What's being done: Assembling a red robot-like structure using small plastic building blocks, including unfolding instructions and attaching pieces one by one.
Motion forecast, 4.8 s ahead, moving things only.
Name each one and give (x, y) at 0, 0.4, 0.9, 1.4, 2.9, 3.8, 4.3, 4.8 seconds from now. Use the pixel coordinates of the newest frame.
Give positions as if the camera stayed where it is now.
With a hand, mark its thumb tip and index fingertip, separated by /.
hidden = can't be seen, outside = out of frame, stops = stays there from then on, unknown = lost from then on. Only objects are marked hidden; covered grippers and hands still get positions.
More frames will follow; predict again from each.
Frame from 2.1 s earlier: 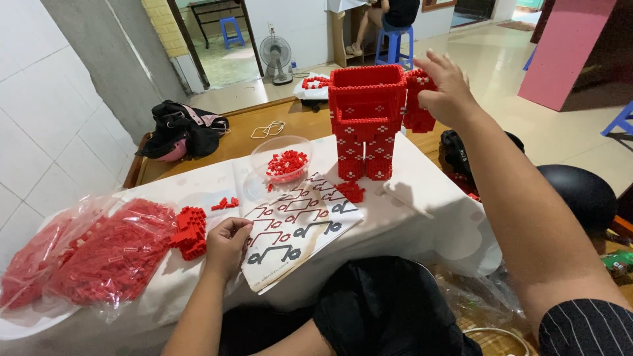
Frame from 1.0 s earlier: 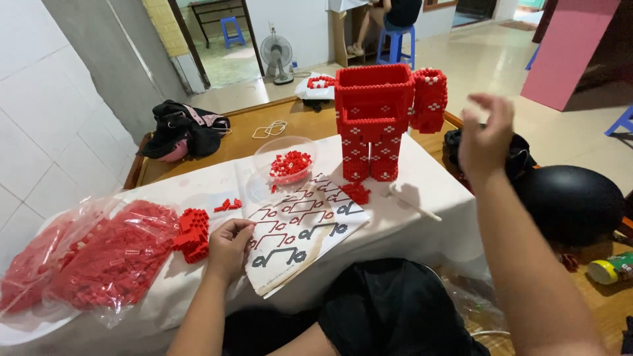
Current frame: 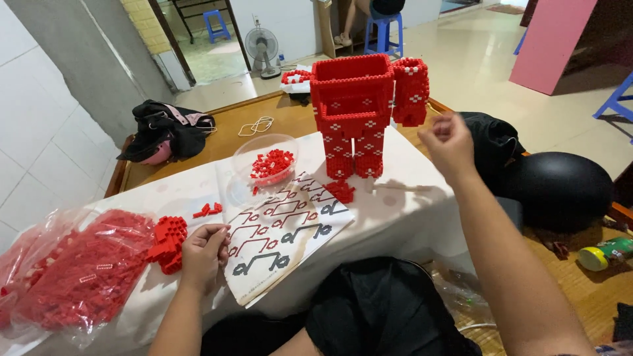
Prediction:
hollow red block arm piece: (168, 243) (168, 243) (168, 243) (179, 240) (245, 246) (258, 237) (272, 174) (287, 120)
left hand: (223, 230)/(228, 228) (224, 230)/(229, 228) (238, 232)/(241, 229) (194, 222)/(157, 223) (231, 243)/(249, 231) (240, 234)/(248, 219) (270, 180)/(255, 147) (283, 125)/(266, 89)
right hand: (420, 132)/(433, 121) (415, 102)/(419, 89) (442, 104)/(428, 113) (436, 148)/(427, 151) (428, 153)/(421, 157) (428, 151)/(420, 159) (425, 152)/(417, 161) (421, 155)/(414, 164)

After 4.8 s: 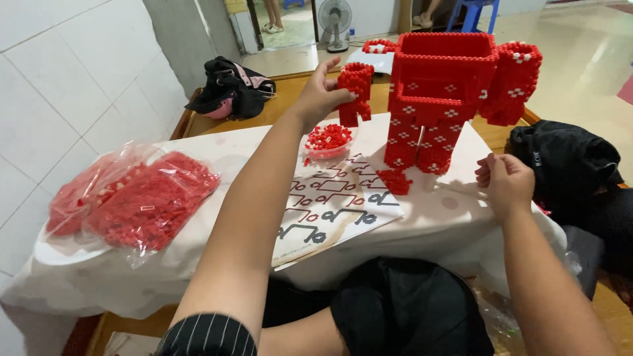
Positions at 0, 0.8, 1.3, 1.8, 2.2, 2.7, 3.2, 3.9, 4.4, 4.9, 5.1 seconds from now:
hollow red block arm piece: (355, 93) (367, 81) (369, 81) (368, 80) (370, 80) (371, 81) (370, 81) (368, 81) (271, 164) (257, 190) (245, 191)
left hand: (350, 98)/(339, 58) (364, 78)/(364, 31) (365, 77)/(366, 31) (361, 76)/(365, 34) (362, 77)/(367, 34) (363, 78)/(368, 34) (362, 77)/(369, 34) (359, 78)/(360, 40) (270, 176)/(249, 140) (266, 207)/(236, 180) (253, 205)/(221, 182)
right hand: (493, 157)/(483, 166) (489, 155)/(479, 165) (488, 155)/(478, 164) (488, 157)/(478, 166) (489, 158)/(479, 166) (489, 158)/(479, 167) (489, 157)/(480, 166) (492, 157)/(481, 167) (550, 149)/(511, 151) (476, 160)/(465, 168) (366, 200)/(364, 193)

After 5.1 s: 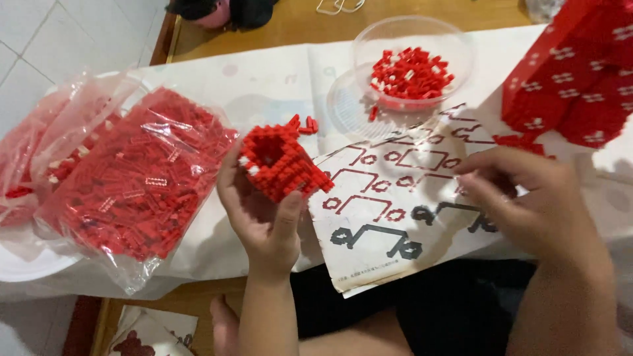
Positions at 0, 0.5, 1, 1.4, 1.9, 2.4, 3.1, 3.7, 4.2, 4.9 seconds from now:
hollow red block arm piece: (282, 164) (254, 183) (299, 184) (355, 192) (383, 196) (382, 188) (388, 179) (355, 150) (358, 149) (337, 152)
paper instruction sheet: (410, 203) (416, 201) (402, 199) (401, 201) (398, 199) (409, 205) stops
left hand: (297, 195)/(241, 148) (249, 198)/(214, 148) (305, 209)/(261, 151) (374, 228)/(323, 161) (404, 232)/(359, 169) (399, 218)/(360, 157) (396, 196)/(383, 132) (357, 168)/(335, 113) (363, 170)/(337, 112) (353, 169)/(327, 118)
right hand: (472, 185)/(470, 171) (419, 235)/(408, 213) (453, 229)/(445, 192) (444, 234)/(440, 200) (432, 233)/(431, 200) (431, 234)/(434, 204) (430, 231)/(427, 175) (450, 233)/(441, 198) (457, 226)/(456, 203) (437, 243)/(436, 225)

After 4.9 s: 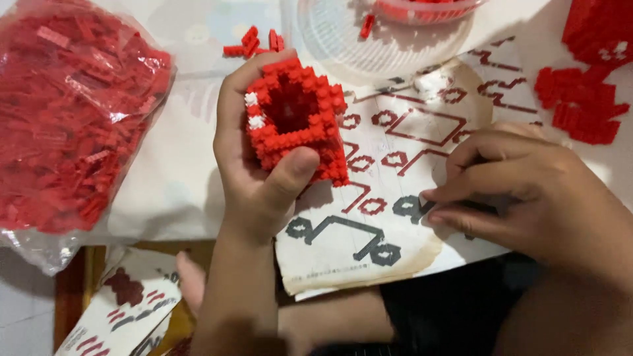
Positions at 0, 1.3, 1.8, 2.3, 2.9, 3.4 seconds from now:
hollow red block arm piece: (296, 121) outside outside outside outside outside
left hand: (318, 153)/(281, 58) (335, 1)/outside (393, 62)/outside (397, 58)/outside (332, 9)/outside outside
right hand: (441, 229)/(441, 206) (417, 39)/(436, 3) (442, 23)/outside (462, 19)/outside outside outside

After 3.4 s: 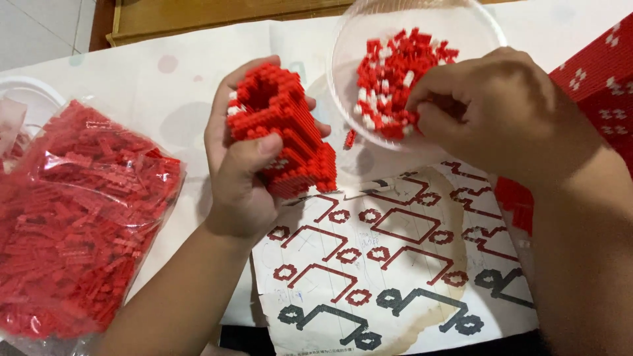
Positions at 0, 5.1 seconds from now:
hollow red block arm piece: (280, 129) (348, 167)
left hand: (274, 145)/(270, 60) (371, 221)/(355, 128)

